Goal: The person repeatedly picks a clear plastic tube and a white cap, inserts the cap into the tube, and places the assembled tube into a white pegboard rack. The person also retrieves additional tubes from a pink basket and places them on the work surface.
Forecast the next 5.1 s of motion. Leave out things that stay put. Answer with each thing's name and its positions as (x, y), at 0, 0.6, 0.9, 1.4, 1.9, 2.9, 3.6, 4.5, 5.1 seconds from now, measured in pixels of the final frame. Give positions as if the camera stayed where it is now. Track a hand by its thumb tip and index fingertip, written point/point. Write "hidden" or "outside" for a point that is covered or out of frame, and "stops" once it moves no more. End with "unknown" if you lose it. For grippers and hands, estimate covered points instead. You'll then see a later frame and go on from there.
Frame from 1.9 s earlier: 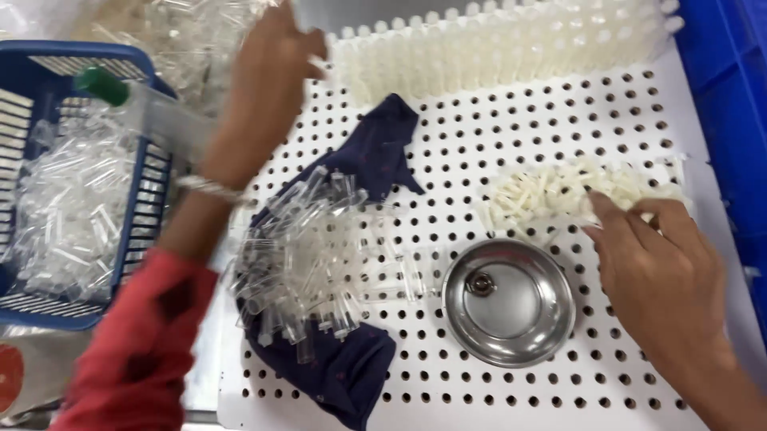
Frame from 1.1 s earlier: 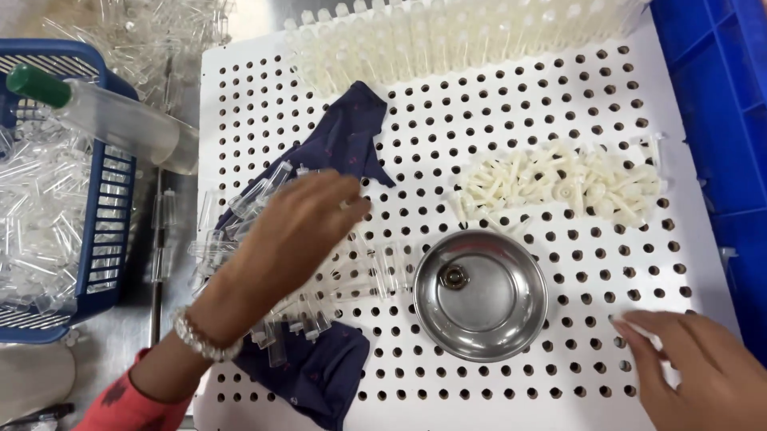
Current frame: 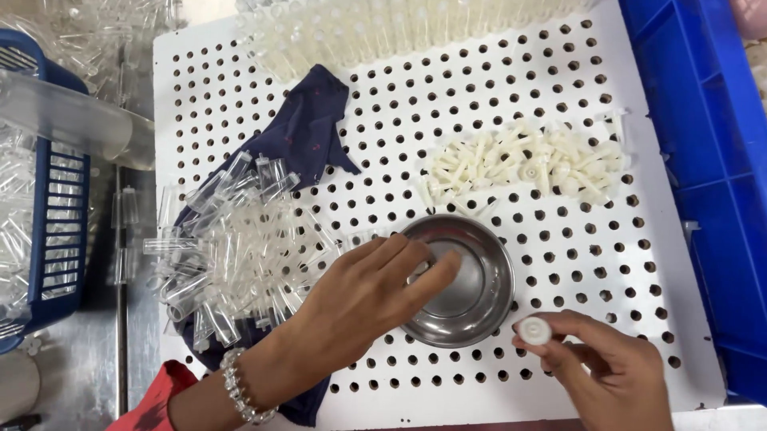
white plastic cap: (535, 332) (468, 356) (451, 395) (191, 50) hidden hidden hidden hidden hidden
clear plastic tube: (422, 271) (430, 362) (439, 392) (185, 51) hidden hidden hidden hidden hidden
white plastic cap: hidden hidden hidden (480, 218) (483, 215) (559, 324) (494, 336) (437, 393) (216, 7)
clear plastic tube: hidden hidden hidden hidden hidden (403, 214) (446, 317) (415, 382) (210, 11)
left hand: (402, 288)/(452, 256) (424, 369)/(411, 352) (397, 387)/(402, 389) (216, 76)/(222, 56) (258, 113)/(236, 111) (384, 245)/(413, 223) (429, 323)/(436, 313) (396, 398)/(399, 379) (188, 2)/outside
right hand: (541, 339)/(532, 321) (487, 350)/(475, 324) (476, 386)/(465, 382) (558, 246)/(542, 232) (511, 223)/(488, 205) (585, 337)/(580, 321) (497, 343)/(495, 329) (517, 380)/(506, 378) (471, 220)/(470, 206)

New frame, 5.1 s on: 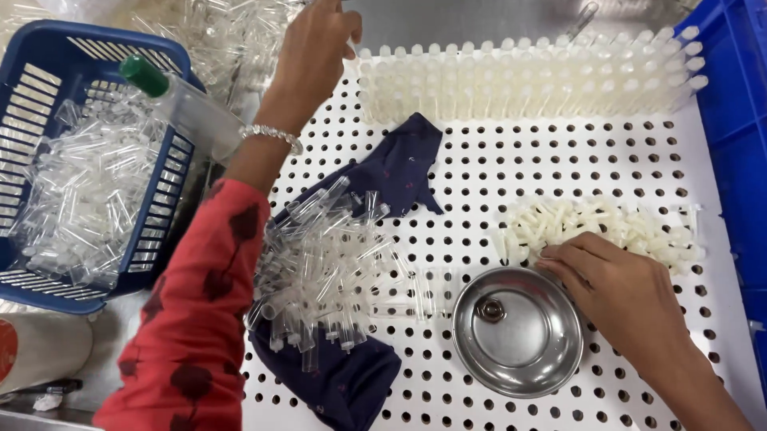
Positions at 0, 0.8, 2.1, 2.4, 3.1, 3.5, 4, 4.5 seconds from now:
white plastic cap: (536, 257) (674, 376) (568, 372) (548, 396) (554, 424) (353, 84) hidden hidden
clear plastic tube: hidden (349, 173) (538, 354) (540, 380) (530, 411) (348, 88) hidden hidden
white plastic cap: hidden hidden hidden hidden hidden (661, 284) (673, 326) (640, 348)
left hand: (336, 44)/(348, 40) (355, 173)/(336, 176) (524, 352)/(535, 342) (526, 383)/(522, 376) (521, 373)/(527, 377) (342, 84)/(343, 79) (368, 107)/(348, 100) (462, 199)/(458, 190)
right hand: (550, 270)/(550, 257) (680, 390)/(681, 378) (574, 379)/(577, 355) (564, 400)/(556, 378) (584, 418)/(592, 415) (654, 288)/(678, 290) (679, 334)/(670, 322) (662, 364)/(656, 350)

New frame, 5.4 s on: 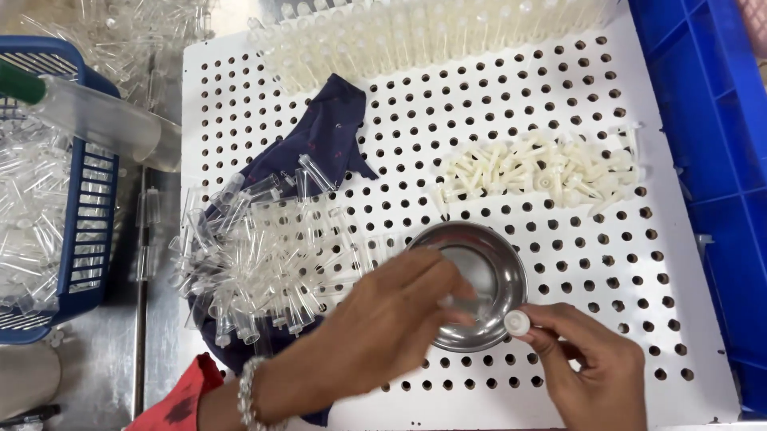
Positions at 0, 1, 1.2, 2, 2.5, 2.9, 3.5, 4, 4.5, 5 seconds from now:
white plastic cap: (516, 323) (472, 321) (244, 47) hidden hidden hidden hidden hidden hidden hidden
clear plastic tube: (461, 308) (451, 299) (233, 45) hidden hidden hidden hidden hidden hidden hidden
white plastic cap: hidden hidden (589, 216) (624, 269) (657, 312) (578, 314) (512, 360) (478, 376) (258, 80) hidden
clear plastic tube: hidden hidden hidden (329, 184) (427, 202) (453, 283) (484, 355) (454, 362) (250, 81) hidden
white plastic cap: hidden hidden hidden hidden hidden hidden hidden hidden (554, 198) (579, 286)
left hand: (445, 307)/(457, 298) (390, 254)/(392, 234) (222, 42)/(235, 39) (326, 168)/(333, 170) (417, 217)/(432, 201) (441, 285)/(481, 274) (479, 362)/(465, 352) (438, 355)/(452, 351) (237, 77)/(242, 68) (314, 179)/(270, 177)
right hand: (529, 330)/(522, 307) (517, 361)/(522, 331) (580, 232)/(595, 197) (626, 280)/(631, 260) (675, 330)/(664, 310) (583, 328)/(593, 321) (516, 353)/(514, 338) (497, 372)/(486, 384) (553, 201)/(573, 202) (603, 261)/(614, 257)

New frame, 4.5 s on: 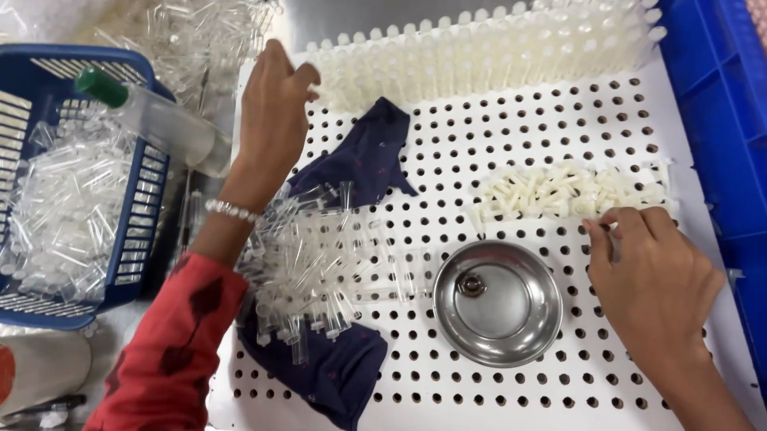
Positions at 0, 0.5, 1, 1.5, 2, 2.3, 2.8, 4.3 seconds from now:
white plastic cap: (593, 223) (611, 311) (656, 353) (657, 295) (546, 350) (521, 375) (469, 254) hidden
clear plastic tube: hidden (343, 198) (454, 181) (530, 300) (509, 330) (508, 372) (443, 231) hidden
left hand: (301, 86)/(308, 79) (361, 186)/(319, 181) (436, 177)/(451, 166) (511, 308)/(553, 289) (494, 337)/(504, 318) (492, 369)/(506, 365) (418, 215)/(419, 212) (439, 193)/(465, 183)
right hand: (592, 226)/(611, 228) (637, 288)/(647, 285) (650, 350)/(668, 334) (662, 312)/(671, 305) (557, 357)/(549, 337) (548, 390)/(528, 374) (582, 330)/(572, 305) (692, 309)/(692, 298)

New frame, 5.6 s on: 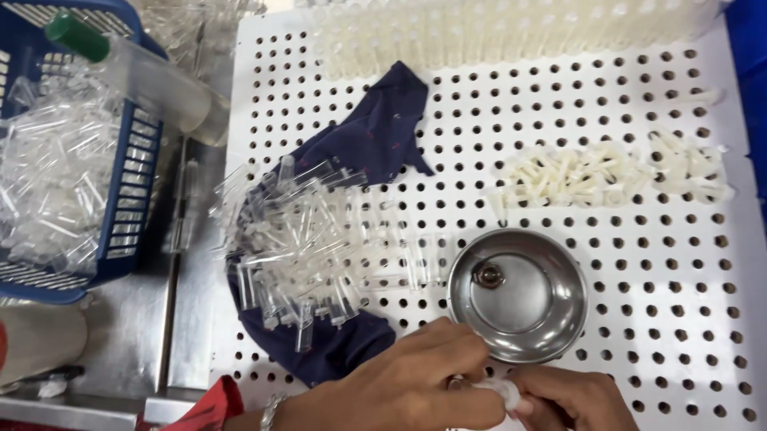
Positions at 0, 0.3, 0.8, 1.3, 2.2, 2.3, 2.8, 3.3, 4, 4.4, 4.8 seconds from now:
white plastic cap: (507, 394) (499, 412) (504, 392) (281, 15) hidden hidden hidden hidden hidden hidden hidden
clear plastic tube: (479, 387) (486, 406) (479, 395) (261, 5) hidden hidden hidden hidden hidden hidden hidden
white plastic cap: hidden hidden hidden hidden (642, 207) (652, 202) (675, 305) (601, 320) (516, 364) (504, 376) (296, 43)
clear plastic tube: hidden hidden hidden hidden (349, 186) (355, 164) (423, 161) (503, 283) (493, 356) (479, 339) (290, 48)
left hand: (473, 421)/(473, 410) (452, 404)/(459, 409) (489, 407)/(472, 380) outside (357, 192)/(332, 188) (364, 175)/(347, 177) (405, 163)/(433, 165) (474, 301)/(536, 284) (480, 364)/(475, 358) (453, 328)/(485, 318) (276, 38)/(281, 28)
right hand: (512, 393)/(508, 389) (501, 405)/outside (511, 390)/(508, 386) (637, 232)/(647, 227) (629, 200)/(645, 203) (638, 198)/(651, 199) (703, 324)/(706, 306) (624, 331)/(629, 321) (532, 363)/(522, 352) (520, 372)/(509, 370) (596, 210)/(625, 181)

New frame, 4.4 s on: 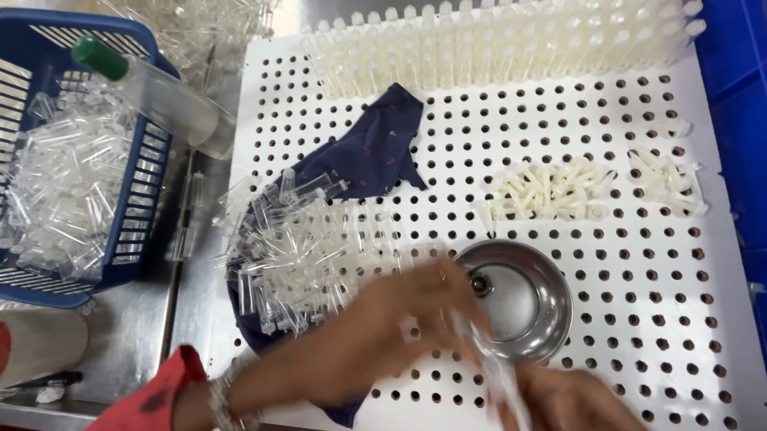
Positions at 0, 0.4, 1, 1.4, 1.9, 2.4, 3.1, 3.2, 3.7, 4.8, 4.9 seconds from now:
white plastic cap: (503, 383) (313, 63) hidden hidden hidden hidden hidden hidden hidden hidden hidden
clear plastic tube: (479, 347) (307, 67) hidden hidden hidden hidden hidden hidden hidden hidden hidden
white plastic cap: (596, 211) (596, 211) (652, 236) (706, 311) (623, 317) (543, 352) (519, 412) (534, 370) (318, 83) hidden hidden
clear plastic tube: hidden hidden (359, 178) (457, 178) (532, 286) (510, 338) (495, 405) (509, 359) (312, 85) hidden hidden
white plastic cap: hidden hidden hidden hidden hidden hidden hidden hidden (568, 216) (639, 289) (631, 311)
clear plastic tube: hidden hidden hidden hidden hidden hidden hidden hidden hidden (537, 270) (533, 292)
left hand: (455, 332)/(485, 322) (295, 58)/(300, 49) (365, 178)/(352, 169) (440, 180)/(464, 168) (508, 294)/(562, 284) (504, 351)/(500, 328) (482, 401)/(482, 401) (487, 346)/(495, 345) (291, 83)/(307, 63) (506, 277)/(532, 262) (518, 300)/(556, 286)
right hand: (518, 382)/(508, 382) (592, 226)/(620, 199) (656, 239)/(663, 227) (708, 333)/(717, 315) (646, 338)/(647, 326) (552, 363)/(552, 341) (533, 425)/(520, 407) (565, 381)/(542, 365) (575, 229)/(575, 212) (647, 306)/(650, 294) (637, 316)/(625, 309)

